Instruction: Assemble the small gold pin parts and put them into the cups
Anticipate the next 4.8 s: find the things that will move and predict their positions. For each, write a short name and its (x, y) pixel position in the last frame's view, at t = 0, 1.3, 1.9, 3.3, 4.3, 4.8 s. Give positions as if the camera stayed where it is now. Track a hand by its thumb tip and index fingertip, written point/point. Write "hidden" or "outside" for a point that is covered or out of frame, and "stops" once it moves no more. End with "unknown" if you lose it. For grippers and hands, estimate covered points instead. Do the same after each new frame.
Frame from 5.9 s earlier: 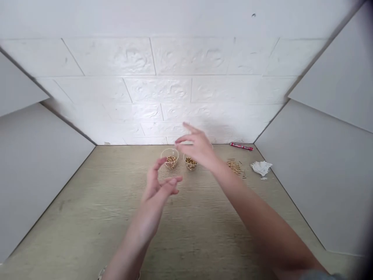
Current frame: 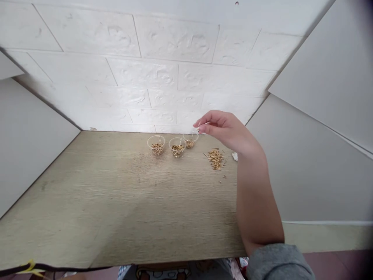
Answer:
right hand: (202, 127)/(198, 128) (196, 130)/(193, 131) (177, 145)/(175, 146) (175, 140)/(176, 137) (178, 139)/(179, 143) (181, 168)/(178, 168)

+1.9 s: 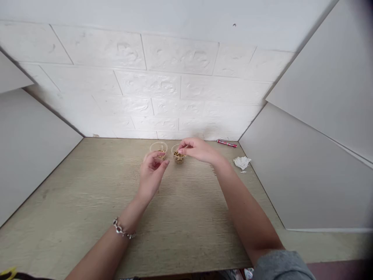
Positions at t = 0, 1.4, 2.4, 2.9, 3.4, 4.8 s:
left hand: (169, 160)/(165, 153) (167, 160)/(170, 163) (168, 163)/(172, 169) (178, 173)/(180, 174) (178, 174)/(181, 176) (182, 174)/(183, 177)
right hand: (181, 152)/(179, 153) (179, 146)/(180, 143) (181, 145)/(182, 150) (184, 174)/(181, 174) (186, 173)/(182, 173) (186, 173)/(184, 174)

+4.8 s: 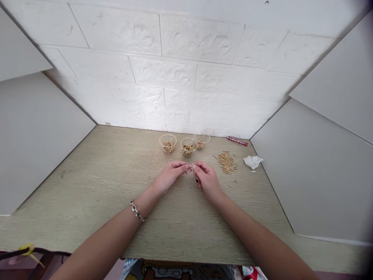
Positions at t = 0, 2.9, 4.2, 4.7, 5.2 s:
left hand: (190, 167)/(191, 170) (183, 161)/(182, 168) (185, 163)/(188, 164) stops
right hand: (194, 166)/(192, 167) (213, 150)/(206, 158) (191, 164)/(188, 164) stops

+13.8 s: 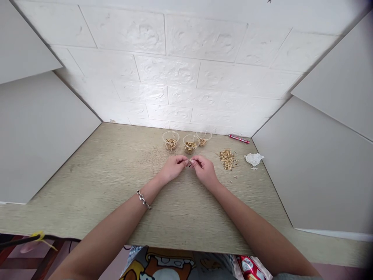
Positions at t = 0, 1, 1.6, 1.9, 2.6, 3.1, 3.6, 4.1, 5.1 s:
right hand: (193, 162)/(190, 163) (193, 162)/(190, 163) (195, 158)/(196, 168) (194, 161)/(191, 162) (194, 162)/(190, 163) (194, 163)/(190, 163) (194, 163)/(190, 163) (194, 162)/(191, 163) (193, 141)/(193, 142)

